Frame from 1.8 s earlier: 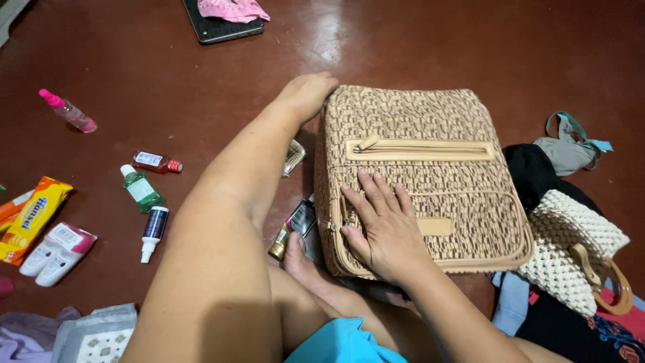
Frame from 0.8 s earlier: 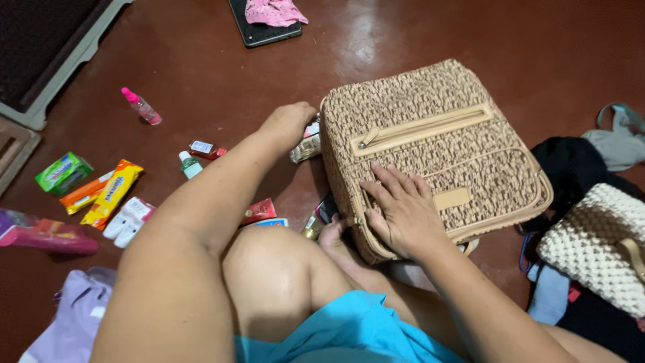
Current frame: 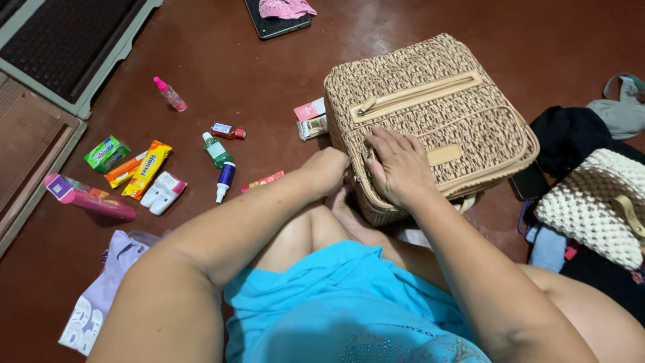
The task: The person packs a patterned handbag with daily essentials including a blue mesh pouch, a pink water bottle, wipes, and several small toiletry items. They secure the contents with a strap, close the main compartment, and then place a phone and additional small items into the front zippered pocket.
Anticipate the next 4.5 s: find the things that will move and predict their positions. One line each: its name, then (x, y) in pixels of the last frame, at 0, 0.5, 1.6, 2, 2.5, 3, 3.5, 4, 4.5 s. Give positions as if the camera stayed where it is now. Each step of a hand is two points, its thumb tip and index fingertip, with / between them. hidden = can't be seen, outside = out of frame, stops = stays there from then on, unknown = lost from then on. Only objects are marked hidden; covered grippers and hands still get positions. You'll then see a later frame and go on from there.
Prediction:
beige patterned bag: (425, 129) (425, 130) (433, 121) (424, 119) (408, 122) (422, 118) (423, 126) (426, 119) (425, 117)
left hand: (344, 165)/(343, 177) (373, 197)/(363, 184) (359, 120)/(351, 85) (451, 199)/(471, 149) (445, 211)/(468, 161) (441, 200)/(459, 167) (513, 164)/(526, 118) (520, 141)/(522, 114) (520, 143)/(522, 115)
right hand: (370, 161)/(371, 136) (404, 143)/(407, 120) (465, 166)/(487, 170) (499, 152)/(496, 158) (505, 103)/(505, 97) (542, 125)/(530, 117) (539, 134)/(537, 132) (533, 159)/(527, 151) (487, 189)/(479, 183)

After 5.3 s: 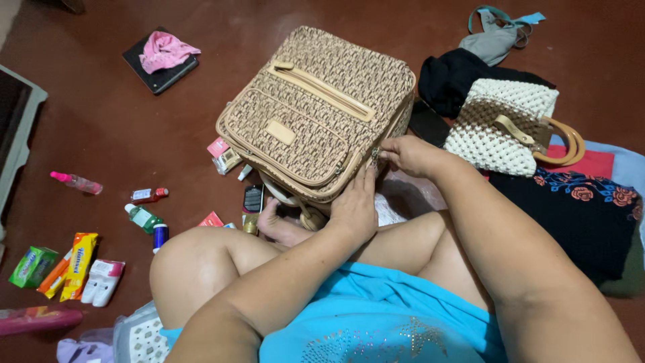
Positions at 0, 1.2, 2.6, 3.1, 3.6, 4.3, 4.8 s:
left hand: (371, 205)/(364, 162) (242, 131)/(240, 117) (236, 145)/(234, 138) (213, 141)/(221, 135) (249, 139)/(249, 123) (235, 162)/(236, 160) (247, 183)/(246, 179)
right hand: (381, 156)/(380, 157) (348, 178)/(358, 184) (399, 164)/(397, 167) (401, 166)/(403, 170) (400, 163)/(400, 168) (398, 169)/(404, 173) (393, 177)/(401, 184)

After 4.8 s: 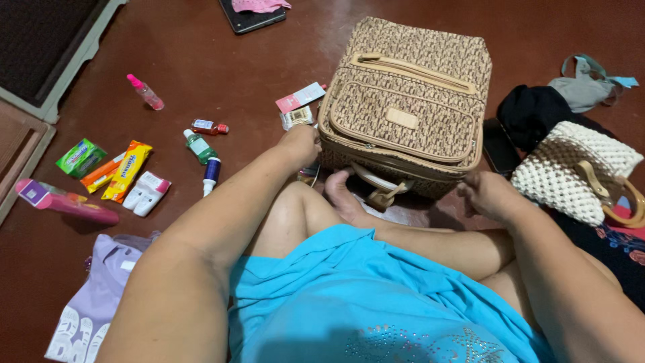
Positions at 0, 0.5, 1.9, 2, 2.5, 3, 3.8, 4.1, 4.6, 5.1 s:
beige patterned bag: (405, 109) (410, 106) (401, 107) (401, 105) (398, 98) (399, 96) (397, 99) (406, 104) (409, 108) (406, 100)
slim white tube: (308, 127) (308, 127) (308, 127) (308, 127) (308, 127) (308, 127) (289, 101) (360, 95) (422, 120) (420, 121)
left hand: (319, 150)/(317, 146) (343, 167)/(340, 165) (311, 118)/(313, 108) (334, 129)/(332, 107) (337, 96)/(340, 81) (307, 131)/(309, 132) (273, 109)/(275, 115) (317, 110)/(330, 88) (386, 128)/(403, 115) (388, 129)/(391, 128)
right hand: (461, 189)/(465, 198) (401, 183)/(407, 188) (452, 107)/(442, 101) (455, 105)/(441, 99) (455, 113)/(438, 97) (453, 118)/(441, 99) (454, 114)/(436, 89) (456, 117)/(439, 90) (458, 124)/(440, 96) (448, 125)/(431, 107)

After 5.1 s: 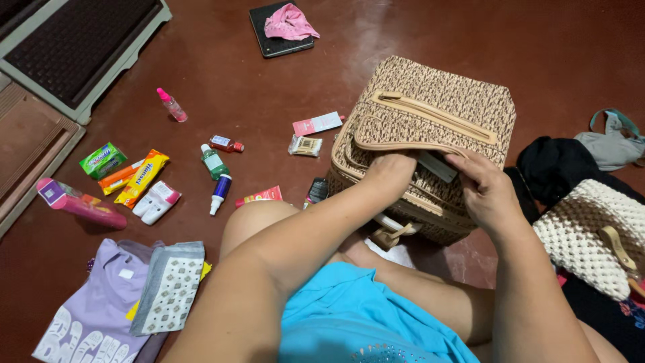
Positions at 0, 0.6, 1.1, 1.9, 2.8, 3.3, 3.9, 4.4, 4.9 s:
pack of cotton swabs: (305, 146) (305, 146) (305, 146) (306, 148) (373, 170) (387, 155) stops
left hand: (404, 169)/(406, 168) (304, 138)/(307, 139) (307, 154)/(317, 134) (306, 150)/(310, 156) (363, 174)/(366, 177) (385, 167)/(376, 161) (347, 151)/(348, 152) (315, 177)/(314, 173) (320, 183)/(317, 180)
right hand: (463, 175)/(447, 156) (464, 173)/(448, 152) (461, 171)/(449, 152) (462, 172)/(449, 151) (466, 176)/(453, 151) (465, 177)/(452, 151) (440, 193)/(448, 159) (445, 179)/(442, 167) (445, 176)/(443, 165)

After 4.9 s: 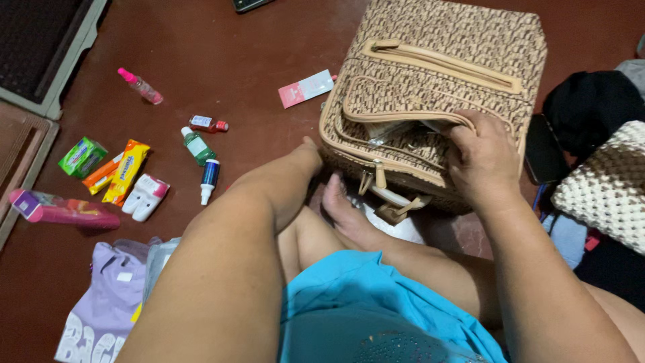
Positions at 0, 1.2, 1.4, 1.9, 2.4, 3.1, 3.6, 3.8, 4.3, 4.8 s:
beige patterned bag: (433, 103) (426, 115) (427, 114) (427, 112) (432, 107) (432, 107) (432, 107) (432, 107) (432, 107) (425, 115)
dark bottle with gold cap: hidden (416, 142) (430, 134) hidden hidden hidden hidden hidden hidden (420, 153)
pink and white sachet: (306, 89) (306, 89) (306, 89) (306, 89) (306, 89) (306, 89) (306, 89) (311, 87) (295, 108) (348, 79)
left hand: (316, 161)/(313, 158) (399, 134)/(399, 133) (410, 124)/(416, 114) (406, 152)/(406, 151) (402, 188)/(414, 137) (288, 120)/(282, 96) (303, 97)/(297, 74) (313, 111)/(299, 81) (288, 113)/(292, 113) (304, 119)/(318, 91)
right hand: (455, 149)/(452, 135) (484, 152)/(464, 128) (484, 158)/(462, 132) (465, 149)/(470, 144) (431, 186)/(434, 144) (414, 186)/(421, 138) (415, 182)/(422, 139) (418, 180)/(426, 140) (435, 171)/(442, 127) (464, 155)/(464, 135)

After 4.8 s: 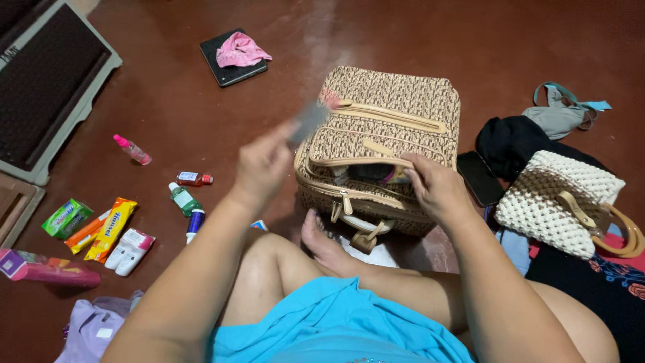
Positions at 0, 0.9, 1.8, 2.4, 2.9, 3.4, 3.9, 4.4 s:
pink and white sachet: (312, 118) (392, 191) (388, 184) (370, 181) (378, 180) hidden hidden hidden
left hand: (281, 150)/(290, 128) (363, 206)/(382, 187) (354, 198)/(367, 187) (343, 192)/(346, 179) (350, 185)/(357, 176) (350, 187)/(346, 178) (327, 194)/(322, 191) (356, 192)/(365, 159)
right hand: (407, 171)/(405, 156) (408, 169)/(407, 157) (407, 182)/(403, 162) (405, 187)/(398, 162) (409, 175)/(396, 157) (395, 194)/(379, 175) (393, 199)/(376, 180) (393, 197)/(382, 178)

